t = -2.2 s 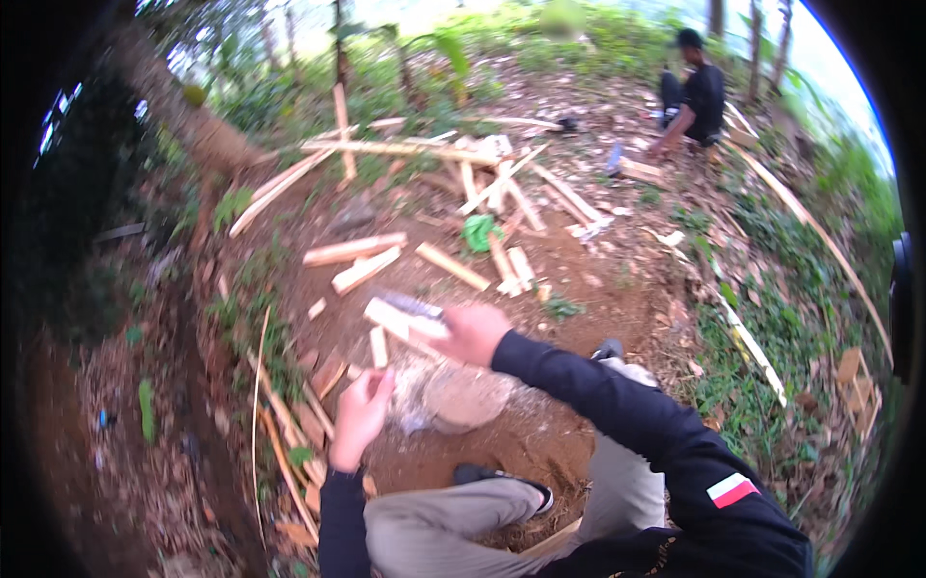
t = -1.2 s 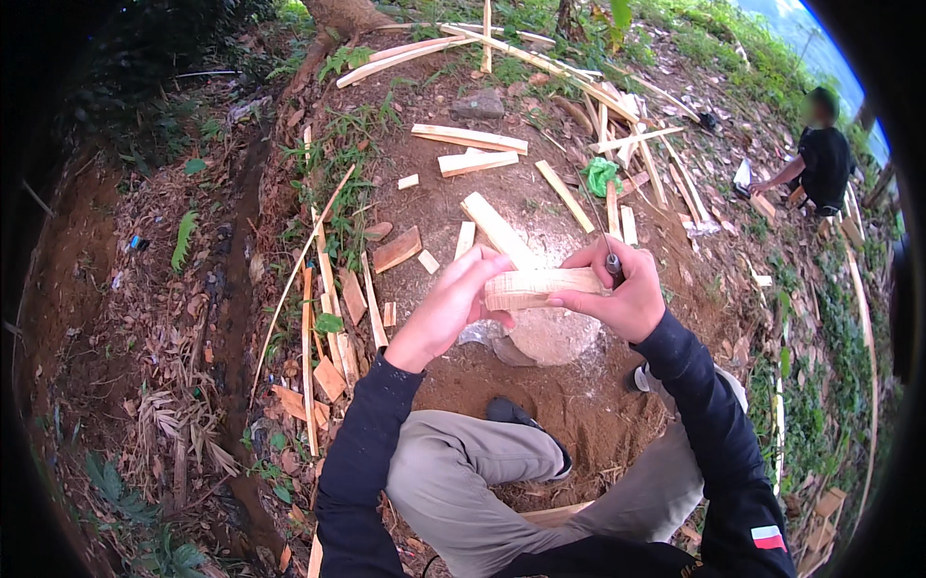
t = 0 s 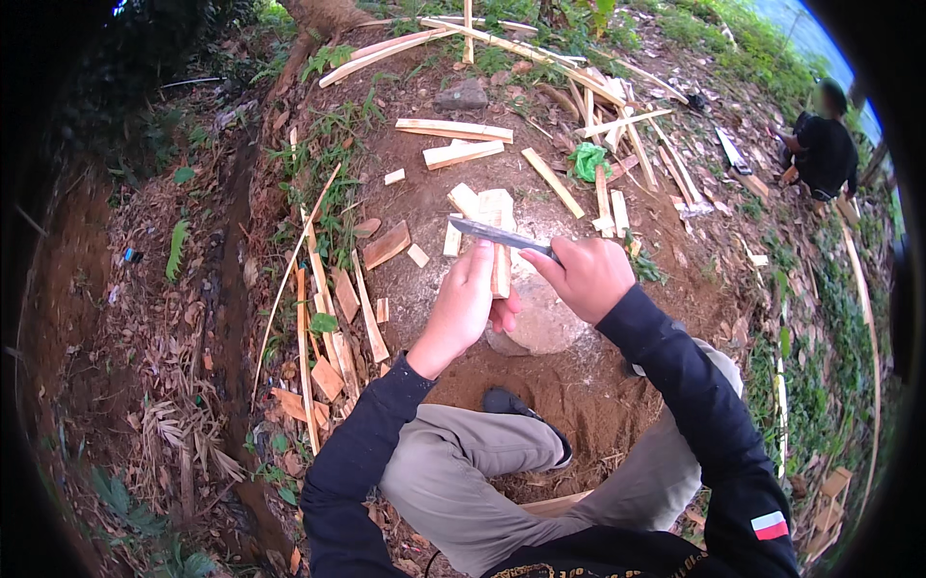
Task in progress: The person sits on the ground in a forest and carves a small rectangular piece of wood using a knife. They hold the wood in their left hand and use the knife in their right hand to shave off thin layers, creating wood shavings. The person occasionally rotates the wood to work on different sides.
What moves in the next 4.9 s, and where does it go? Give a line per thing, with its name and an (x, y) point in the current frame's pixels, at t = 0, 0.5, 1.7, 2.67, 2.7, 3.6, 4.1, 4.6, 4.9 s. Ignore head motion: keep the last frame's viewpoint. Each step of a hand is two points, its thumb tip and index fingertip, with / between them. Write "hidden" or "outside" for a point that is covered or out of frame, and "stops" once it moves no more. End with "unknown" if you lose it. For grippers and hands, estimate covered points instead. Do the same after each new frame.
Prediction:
small rectangular wood block: (498, 246) (502, 241) (540, 271) (513, 242) (515, 245) (491, 229) (473, 228) (486, 228) (491, 247)
long knife with dark handle: (503, 237) (536, 208) (619, 136) (592, 220) (592, 220) (489, 242) (485, 244) (482, 246) (529, 193)
left hand: (478, 238)/(508, 263) (484, 231)/(518, 243) (506, 246)/(526, 248) (514, 268)/(514, 256) (519, 272)/(518, 263) (494, 255)/(488, 254) (474, 252)/(476, 257) (487, 255)/(481, 257) (485, 267)/(483, 266)
right hand: (528, 257)/(565, 270) (556, 231)/(585, 260) (620, 151)/(636, 178) (549, 227)/(585, 243) (550, 226)/(587, 242) (518, 267)/(549, 288) (573, 203)/(586, 240) (519, 270)/(552, 293) (545, 227)/(560, 233)

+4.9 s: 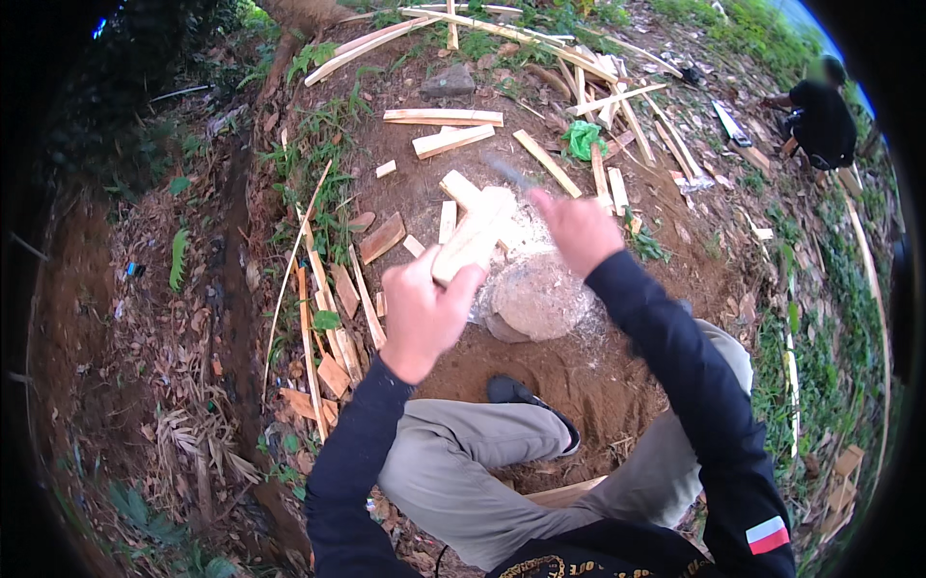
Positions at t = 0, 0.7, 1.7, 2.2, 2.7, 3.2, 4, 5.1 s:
small rectangular wood block: (475, 236) (467, 222) (460, 230) (452, 227) (471, 222) (502, 224) (518, 266) (456, 216)
long knife with dark handle: (515, 176) (457, 237) (460, 225) (500, 225) (590, 148) (586, 113) (601, 126) (566, 204)
left hand: (469, 257)/(468, 256) (472, 247)/(458, 248) (467, 258)/(451, 255) (459, 251)/(451, 250) (471, 253)/(472, 254) (482, 261)/(505, 250) (515, 314)/(508, 226) (424, 207)/(470, 184)
right hand: (533, 210)/(551, 215) (492, 258)/(527, 268) (495, 244)/(525, 252) (514, 237)/(550, 258) (582, 168)/(588, 164) (542, 205)/(596, 212) (529, 265)/(595, 252) (488, 288)/(546, 277)

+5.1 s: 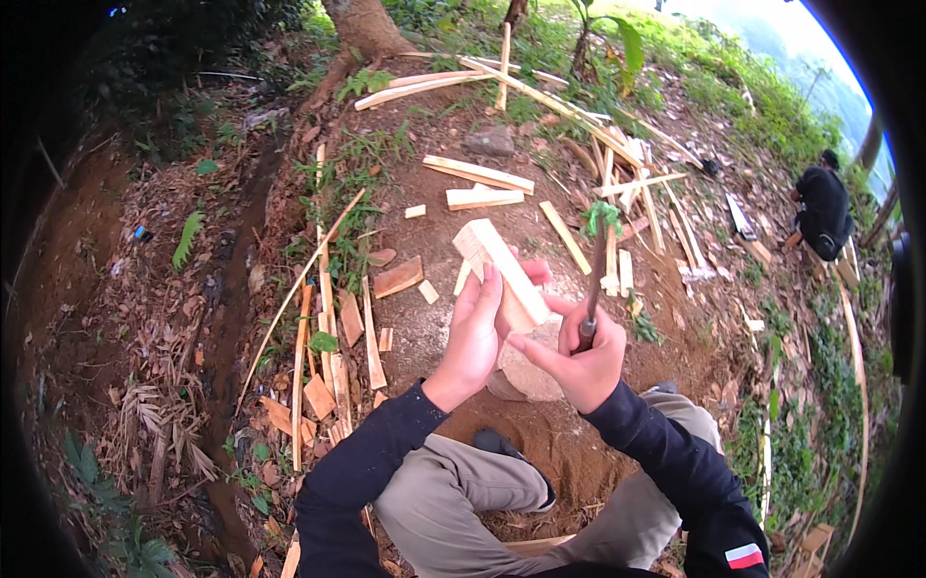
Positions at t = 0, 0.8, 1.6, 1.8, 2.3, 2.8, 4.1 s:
small rectangular wood block: (502, 275) (508, 308) (500, 293) (503, 298) (493, 299) (501, 305) (503, 294)
long knife with dark handle: (596, 282) (512, 298) (518, 279) (511, 289) (500, 287) (592, 210) (503, 281)
left hand: (479, 260)/(516, 248) (483, 272)/(516, 287) (481, 267)/(511, 283) (483, 270)/(512, 299) (480, 276)/(503, 288) (482, 276)/(508, 306) (487, 276)/(518, 293)
right hand: (518, 341)/(569, 340) (539, 318)/(576, 325) (551, 303)/(579, 323) (540, 309)/(572, 324) (522, 306)/(561, 314) (596, 226)/(616, 260) (530, 305)/(569, 317)

